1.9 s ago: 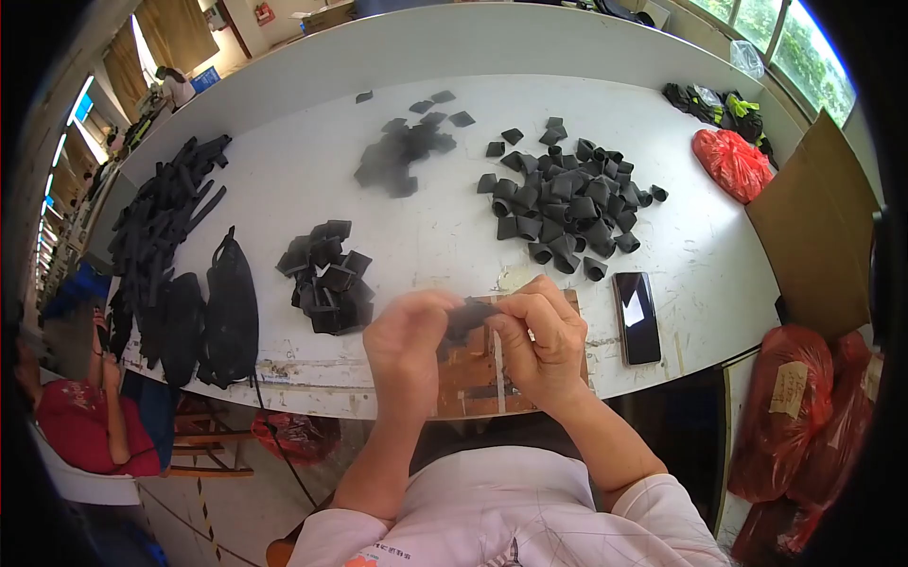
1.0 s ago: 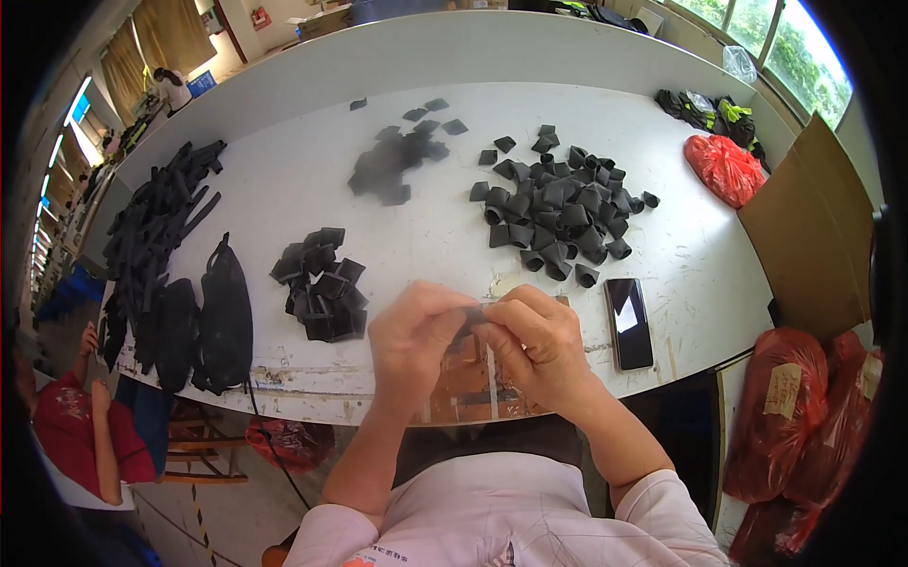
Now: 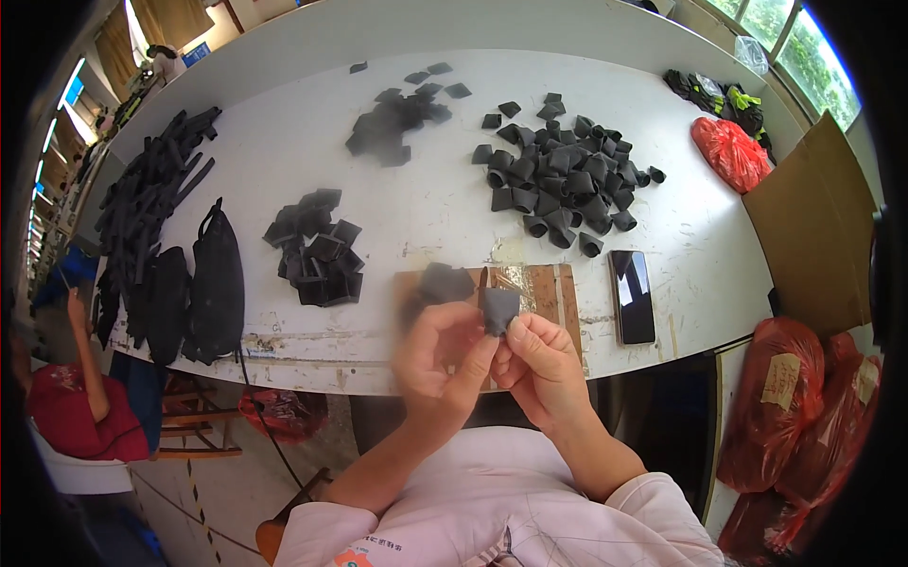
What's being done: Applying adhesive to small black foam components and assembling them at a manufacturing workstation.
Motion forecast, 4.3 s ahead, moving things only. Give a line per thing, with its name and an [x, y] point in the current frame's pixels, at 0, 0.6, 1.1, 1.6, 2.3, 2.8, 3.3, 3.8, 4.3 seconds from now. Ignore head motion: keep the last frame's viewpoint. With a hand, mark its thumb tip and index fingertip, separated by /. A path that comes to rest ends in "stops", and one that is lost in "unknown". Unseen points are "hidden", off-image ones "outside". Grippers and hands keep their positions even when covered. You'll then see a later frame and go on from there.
small black fabric sleeve: [498, 309] [491, 343] [574, 261] hidden hidden hidden hidden hidden hidden
small black fabric sleeve: hidden hidden hidden [419, 327] [441, 340] [459, 360] [459, 361] [468, 357] [472, 308]
left hand: [495, 344]/[476, 311] [479, 352]/[475, 341] [406, 320]/[398, 304] [403, 318]/[400, 311] [393, 331]/[393, 321] [432, 352]/[433, 343] [448, 367]/[447, 366] [451, 363]/[449, 351] [434, 307]/[454, 276]
right hand: [520, 318]/[513, 343] [503, 356]/[508, 347] [595, 259]/[592, 250] [494, 365]/[491, 360] [460, 333]/[453, 320] [466, 344]/[455, 348] [461, 366]/[465, 351] [482, 351]/[480, 352] [491, 262]/[493, 298]

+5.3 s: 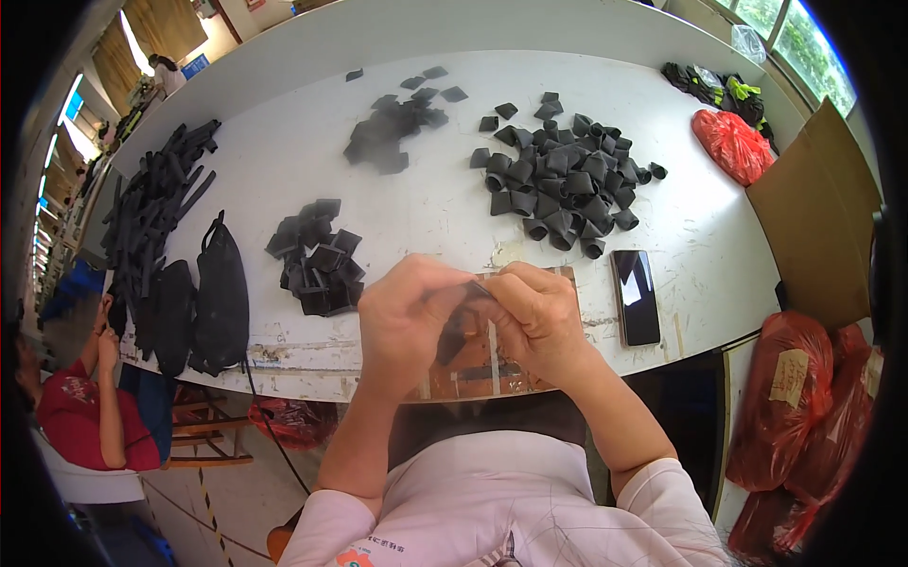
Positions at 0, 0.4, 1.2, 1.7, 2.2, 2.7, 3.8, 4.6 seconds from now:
small black fabric sleeve: [475, 292] [485, 292] [485, 285] [594, 155] hidden hidden hidden hidden
small black fabric sleeve: hidden hidden hidden [447, 341] [444, 338] [476, 375] [471, 360] [477, 299]
left hand: [461, 293]/[467, 280] [468, 284]/[476, 271] [466, 278]/[471, 263] [441, 279]/[427, 260] [422, 316]/[424, 310] [446, 374]/[448, 364] [462, 368]/[456, 349] [450, 279]/[434, 234]
right hand: [473, 310]/[490, 299] [473, 313]/[484, 293] [489, 313]/[493, 298] [591, 184]/[554, 207] [474, 346]/[460, 368] [476, 348]/[468, 351] [479, 355]/[478, 356] [494, 285]/[499, 268]

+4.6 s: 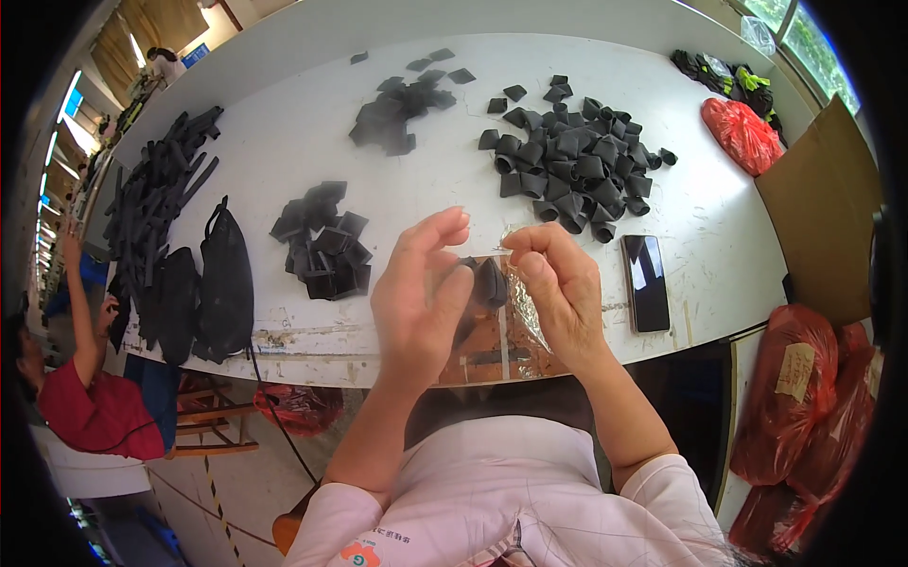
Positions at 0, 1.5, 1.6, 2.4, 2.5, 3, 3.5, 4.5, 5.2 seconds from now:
small black fabric sleeve: hidden [455, 326] [455, 323] [434, 351] [436, 349] [455, 334] [462, 327] [489, 284] [484, 277]
left hand: [462, 261]/[445, 214] [436, 288]/[437, 279] [434, 298]/[437, 289] [418, 356]/[421, 352] [421, 354]/[423, 352] [452, 340]/[446, 339] [450, 340]/[446, 330] [462, 270]/[467, 254] [469, 269]/[469, 249]
right hand: [508, 267]/[513, 249] [494, 334]/[479, 358] [488, 331]/[469, 356] [441, 341]/[430, 345] [440, 344]/[432, 347] [463, 338]/[462, 333] [473, 324]/[473, 322] [505, 254]/[506, 282] [494, 249]/[497, 278]

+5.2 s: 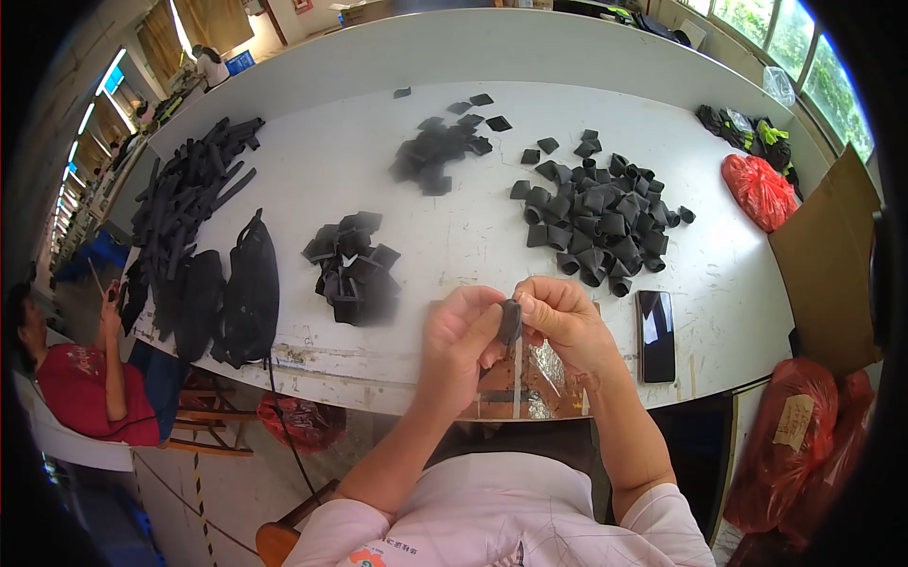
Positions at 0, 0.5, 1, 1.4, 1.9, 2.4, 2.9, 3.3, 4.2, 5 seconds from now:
small black fabric sleeve: [509, 322] [498, 317] [505, 317] [551, 296] [485, 336] [484, 360] [539, 391] hidden hidden hidden
small black fabric sleeve: hidden hidden hidden hidden hidden hidden [462, 341] [462, 341] [459, 306] [480, 364]
left hand: [497, 314]/[498, 295] [471, 302]/[475, 297] [485, 309]/[491, 301] [519, 314]/[511, 281] [473, 351]/[472, 339] [474, 364]/[470, 364] [520, 397]/[514, 396] [494, 393]/[494, 393] [447, 302]/[443, 301] [475, 368]/[475, 369]
right hand: [521, 297]/[521, 323] [504, 343]/[519, 313] [514, 337]/[521, 321] [564, 310]/[567, 310] [498, 341]/[493, 352] [474, 386]/[482, 371] [543, 384]/[533, 386] [654, 260]/[658, 251] [530, 379]/[529, 377] [493, 387]/[499, 384]

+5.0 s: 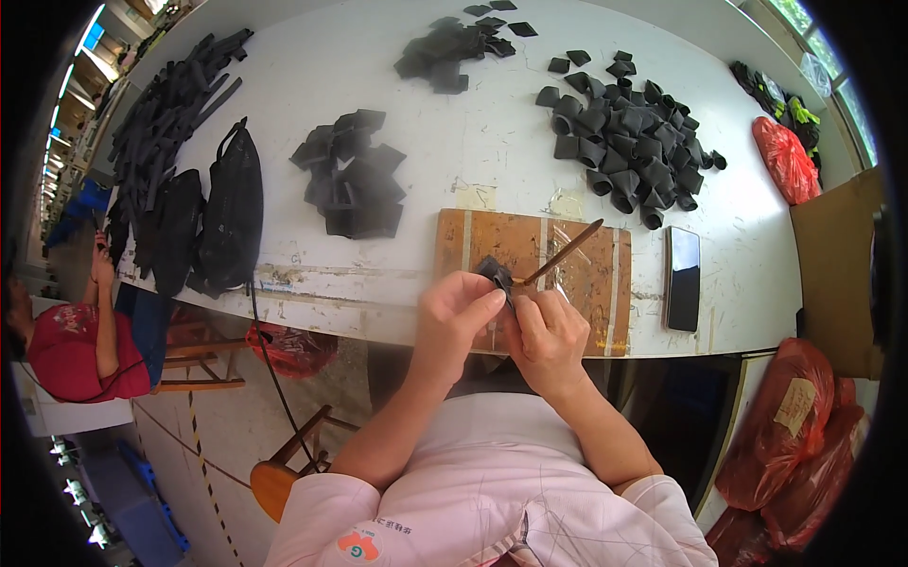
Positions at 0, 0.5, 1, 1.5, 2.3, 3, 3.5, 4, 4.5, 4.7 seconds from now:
small black fabric sleeve: [504, 288] [499, 302] [514, 297] [551, 295] [601, 227] [610, 230] [610, 228] [606, 226] [609, 226] [614, 215]
left hand: [497, 293]/[496, 293] [488, 297]/[487, 297] [504, 303]/[498, 289] [529, 286]/[531, 268] [572, 214]/[570, 202] [579, 200]/[585, 204] [583, 203]/[586, 207] [581, 200]/[583, 206] [582, 200]/[584, 206] [572, 186]/[579, 192]
right hand: [514, 315]/[522, 313] [507, 324]/[515, 311] [529, 306]/[531, 297] [565, 284]/[566, 305] [614, 210]/[600, 206] [621, 214]/[607, 212] [620, 209]/[611, 208] [616, 206]/[607, 208] [621, 206]/[610, 207] [625, 192]/[615, 196]

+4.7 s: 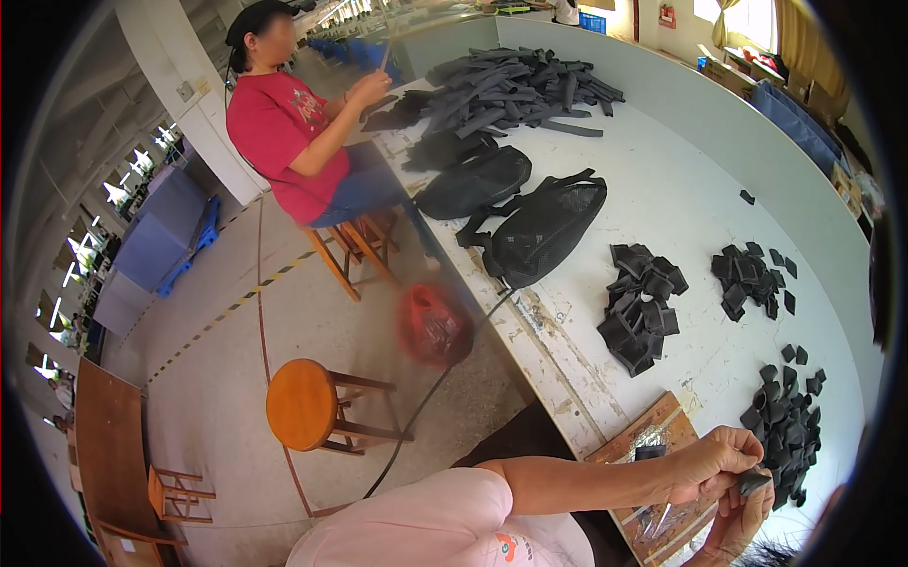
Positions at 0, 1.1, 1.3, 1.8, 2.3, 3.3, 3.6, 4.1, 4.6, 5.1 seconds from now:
small black fabric sleeve: [752, 482] [744, 486] [760, 497] [767, 478] [762, 483] [690, 506] [765, 481] [795, 507] stops
small black fabric sleeve: [650, 452] [650, 452] [650, 452] [650, 452] [650, 452] [650, 452] [646, 456] [640, 504] stops
left hand: [755, 452]/[752, 457] [736, 463]/[750, 443] [736, 482]/[749, 470] [724, 443]/[731, 443] [735, 465]/[738, 462] [661, 497]/[660, 494] [635, 456]/[638, 442] [635, 488]/[648, 487] [641, 491]/[643, 488] [635, 495]/[636, 494]
right hand: [761, 474]/[754, 471] [743, 476]/[728, 483] [719, 496]/[740, 485] [726, 485]/[738, 481] [731, 484]/[741, 481] [661, 510]/[647, 524] [745, 498]/[734, 499] [654, 490]/[639, 492] [662, 496]/[654, 495] [654, 500]/[645, 500]

